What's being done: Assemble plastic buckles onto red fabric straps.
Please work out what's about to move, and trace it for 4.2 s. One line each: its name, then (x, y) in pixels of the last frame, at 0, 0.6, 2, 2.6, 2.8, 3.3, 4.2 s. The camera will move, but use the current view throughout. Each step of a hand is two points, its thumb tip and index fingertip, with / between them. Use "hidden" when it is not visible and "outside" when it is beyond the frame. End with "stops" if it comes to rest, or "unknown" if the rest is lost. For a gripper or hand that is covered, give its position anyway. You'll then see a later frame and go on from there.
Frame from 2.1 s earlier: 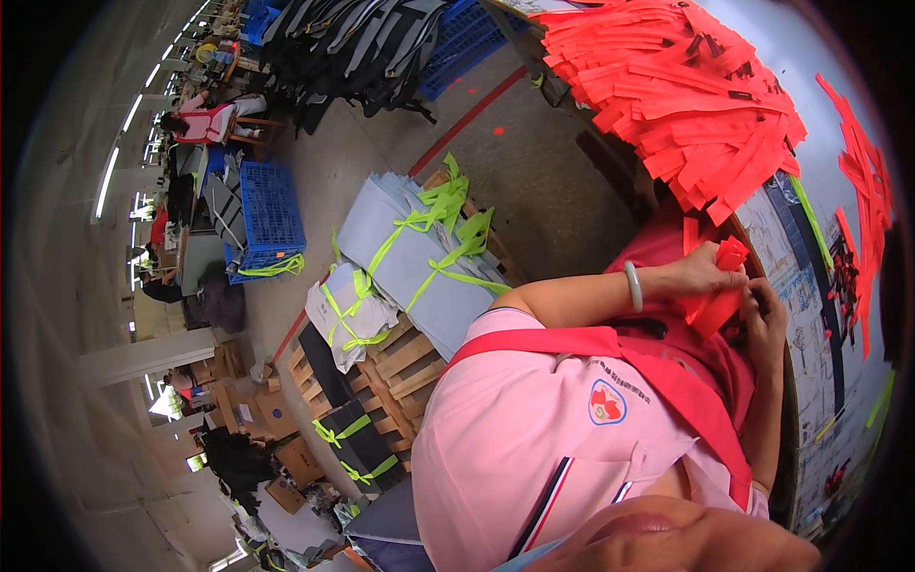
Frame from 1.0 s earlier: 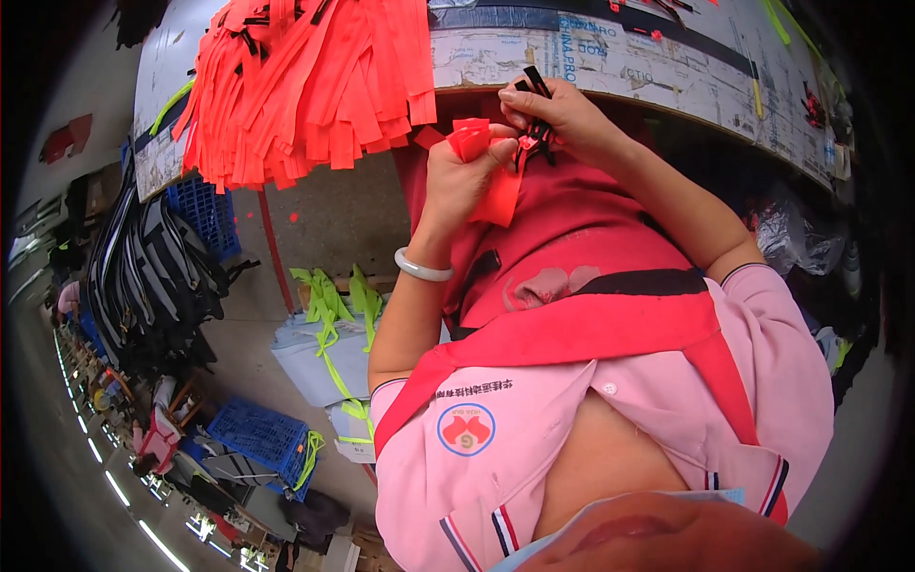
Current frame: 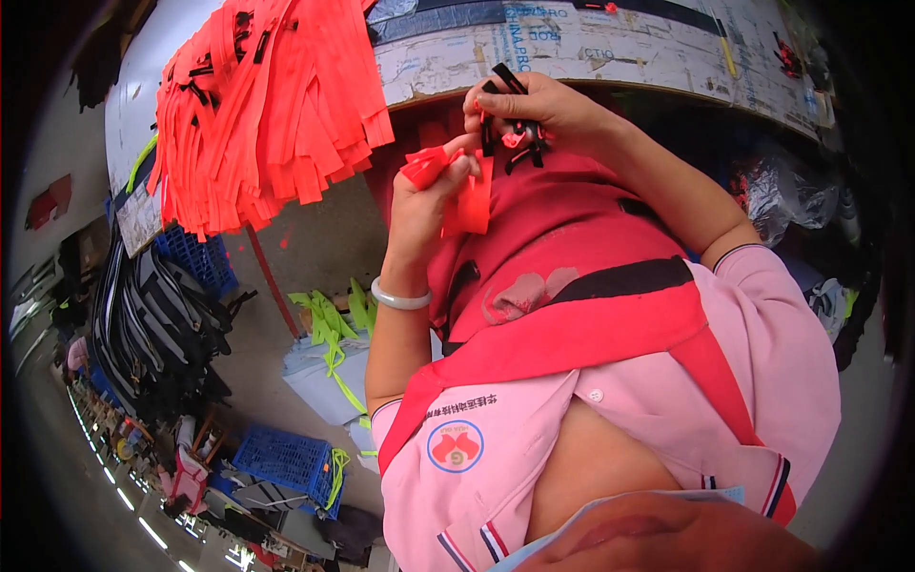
bundle of red fabric straps: (427, 169) (435, 174) (433, 173) (407, 183) (407, 190) (414, 187) (407, 183)
bunch of black plastic buckles: (520, 126) (519, 142) (512, 161) (510, 182) (514, 153) (515, 179) (507, 168)
black buckle with red tip: (488, 134) (501, 160) hidden (461, 177) (478, 173) (460, 200) (470, 197)
left hand: (467, 160)/(471, 140) (471, 162)/(478, 154) (468, 159)/(467, 146) (445, 167)/(443, 153) (452, 175)/(451, 161) (454, 178)/(457, 167) (449, 177)/(460, 167)
right hand: (480, 105)/(467, 120) (485, 144)/(481, 141) (492, 157)/(481, 140) (483, 184)/(471, 181) (479, 153)/(475, 152) (482, 188)/(476, 182) (474, 171)/(477, 168)

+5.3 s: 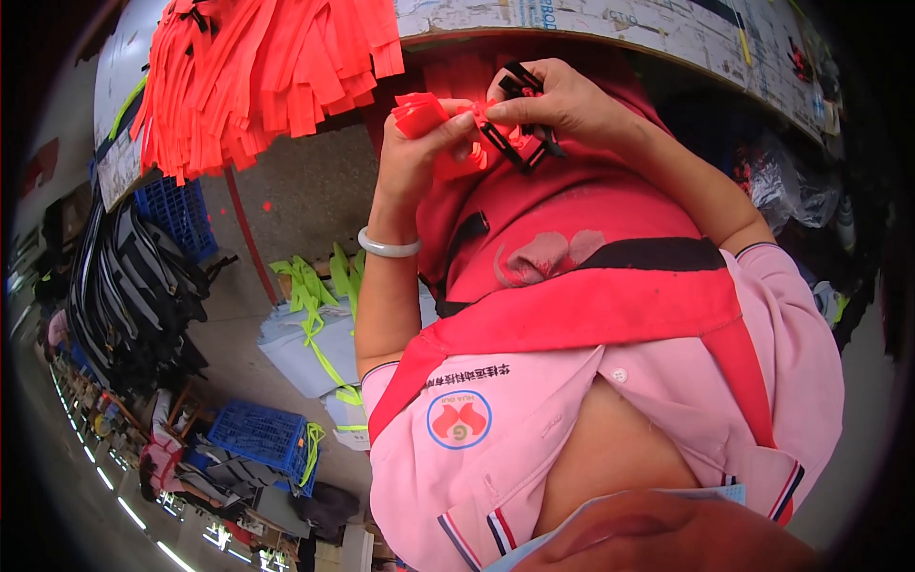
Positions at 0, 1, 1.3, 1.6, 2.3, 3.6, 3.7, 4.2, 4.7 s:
bundle of red fabric straps: (420, 116) (417, 117) (417, 112) (439, 123) (446, 128) (434, 129) (431, 130) (416, 126) (424, 124)
black buckle with red tip: (499, 142) (493, 143) (492, 124) (502, 122) (505, 132) (496, 130) (489, 137) (474, 145) (494, 126)
left hand: (465, 114)/(471, 106) (459, 119)/(466, 111) (462, 107)/(472, 103) (481, 123)/(484, 118) (483, 119)/(486, 109) (480, 112)/(480, 101) (477, 111)/(479, 100) (459, 116)/(470, 105) (471, 114)/(477, 106)
right hand: (494, 113)/(501, 111) (492, 118)/(499, 114) (486, 101)/(488, 98) (488, 104)/(485, 97) (494, 118)/(487, 102) (489, 104)/(489, 90) (490, 103)/(492, 97) (490, 111)/(498, 109) (487, 100)/(487, 96)

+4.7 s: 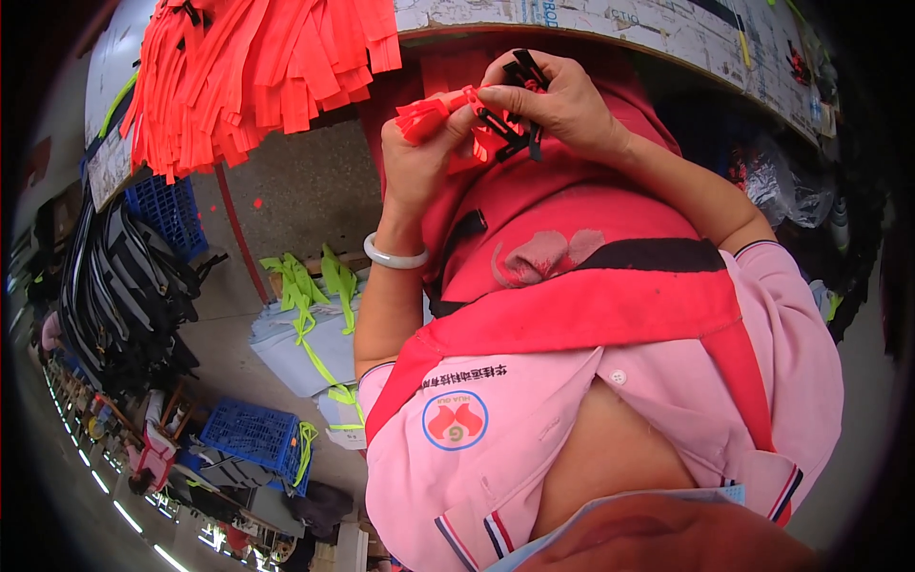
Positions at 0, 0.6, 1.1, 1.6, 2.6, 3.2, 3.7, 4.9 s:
bundle of red fabric straps: (423, 120) (413, 129) (407, 127) (405, 127) (404, 122) (402, 119) (383, 122) (411, 126)
bunch of black plastic buckles: (526, 99) (523, 117) (525, 114) (519, 106) (516, 102) (511, 97) (514, 122) (517, 105)
black buckle with red tip: (495, 123) (473, 146) (474, 147) (487, 143) (485, 138) (480, 132) (444, 134) (478, 136)
left hand: (472, 110)/(478, 102) (455, 115)/(464, 106) (448, 117)/(465, 110) (450, 116)/(463, 110) (454, 112)/(465, 105) (453, 107)/(459, 96) (432, 105)/(442, 92) (462, 124)/(466, 108)
right hand: (489, 97)/(489, 93) (486, 114)/(492, 109) (486, 118)/(493, 120) (479, 107)/(486, 106) (475, 105)/(487, 107) (473, 95)/(474, 96) (477, 126)/(486, 126) (479, 103)/(482, 99)

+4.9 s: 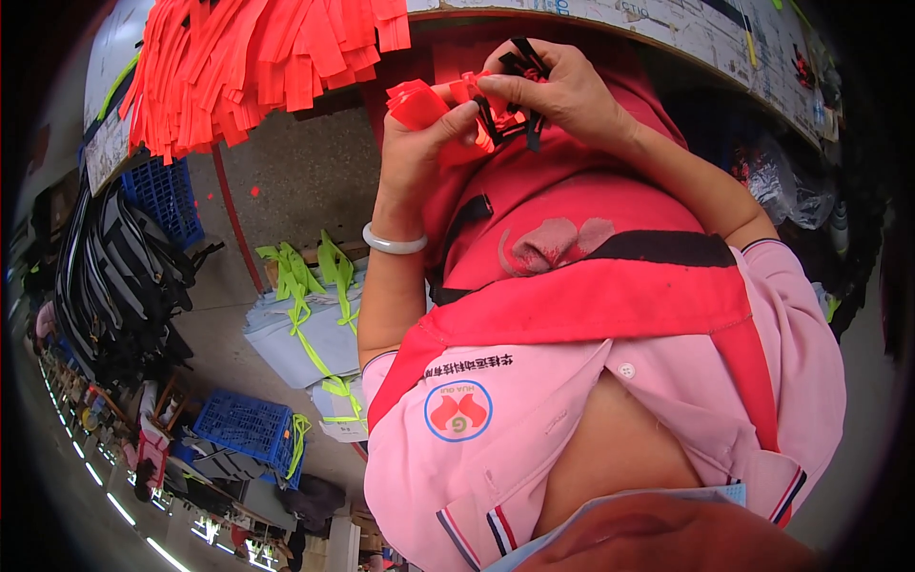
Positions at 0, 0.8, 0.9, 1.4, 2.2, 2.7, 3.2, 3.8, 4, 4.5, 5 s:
bundle of red fabric straps: (417, 106) (429, 103) (432, 102) (445, 111) (429, 107) (409, 105) (420, 108) (442, 116) (446, 116) (452, 117) (451, 102)
black buckle with red tip: (486, 117) (500, 95) (503, 101) (506, 120) (497, 112) (477, 113) (491, 123) (498, 130) (501, 130) (497, 129) (506, 121)
left hand: (470, 105)/(475, 90) (482, 100)/(483, 93) (485, 99)/(484, 90) (486, 103)/(491, 87) (478, 90)/(478, 75) (462, 90)/(466, 77) (473, 100)/(480, 88) (485, 105)/(487, 93) (485, 106)/(489, 90) (480, 106)/(489, 87) (491, 95)/(496, 82)
right hand: (488, 84)/(491, 81) (492, 80)/(488, 78) (492, 78)/(488, 76) (494, 104)/(492, 84) (496, 81)/(499, 77) (494, 93)/(497, 91) (492, 90)/(496, 88) (492, 109)/(489, 88) (495, 110)/(492, 89) (493, 110)/(489, 90) (493, 99)/(492, 83)

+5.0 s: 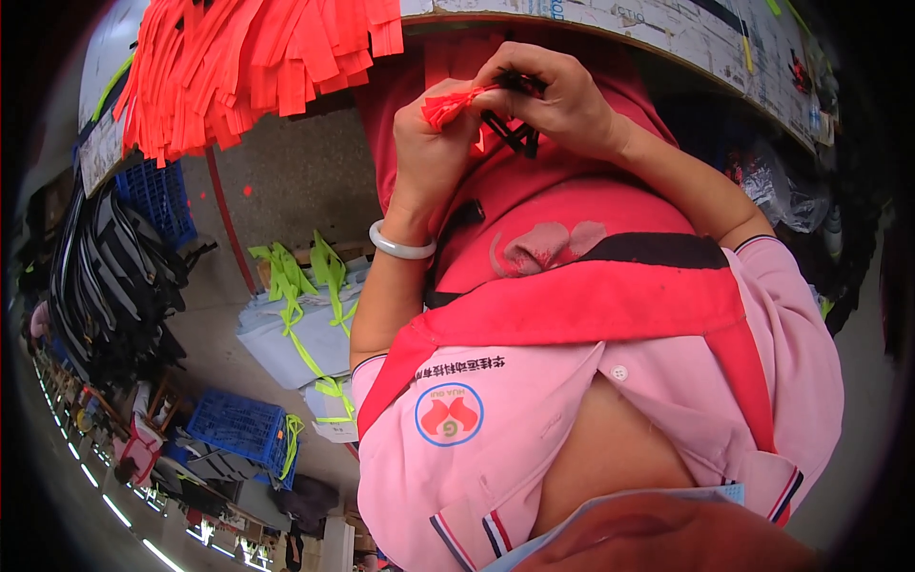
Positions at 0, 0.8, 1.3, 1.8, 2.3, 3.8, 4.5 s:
bundle of red fabric straps: (445, 109) (432, 108) (389, 93) (389, 107) (320, 142) (417, 93) (420, 61)
bunch of black plastic buckles: (522, 97) (515, 105) (511, 72) (489, 118) outside (523, 63) (519, 52)
black buckle with red tip: (499, 129) (475, 132) (470, 100) (464, 96) hidden hidden hidden
single red fabric strap: hidden hidden (458, 113) (451, 125) (355, 2) hidden hidden
left hand: (484, 102)/(489, 89) (471, 99)/(470, 98) (438, 74)/(441, 76) (443, 85)/(439, 86) (339, 97)/(343, 77) (434, 81)/(460, 80) (466, 55)/(464, 53)
right hand: (486, 106)/(486, 91) (485, 114)/(487, 100) (465, 78)/(465, 72) (455, 118)/(456, 114) unknown

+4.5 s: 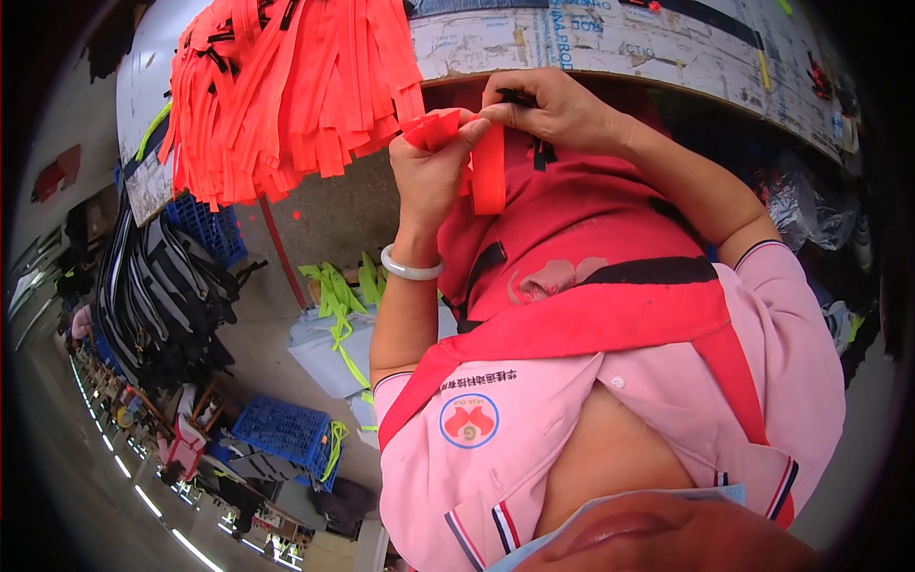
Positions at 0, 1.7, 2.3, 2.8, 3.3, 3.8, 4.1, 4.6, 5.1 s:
bundle of red fabric straps: (437, 132) (454, 140) (458, 141) (431, 155) (416, 159) (416, 165) stops
bunch of black plastic buckles: (526, 114) (532, 126) (528, 135) (533, 129) (541, 152) (540, 154) (537, 153) stops
black buckle with red tip: hidden (508, 127) (507, 136) (503, 147) (489, 175) (490, 185) stops
left hand: (478, 122)/(477, 120) (484, 128)/(492, 122) (491, 132)/(495, 121) (476, 138)/(475, 123) (461, 149)/(474, 139) (463, 157)/(476, 152) stops
right hand: (489, 114)/(494, 112) (499, 105)/(493, 113) (495, 114)/(490, 124) (494, 119)/(490, 122) (497, 155)/(501, 153) (496, 164)/(506, 159) stops

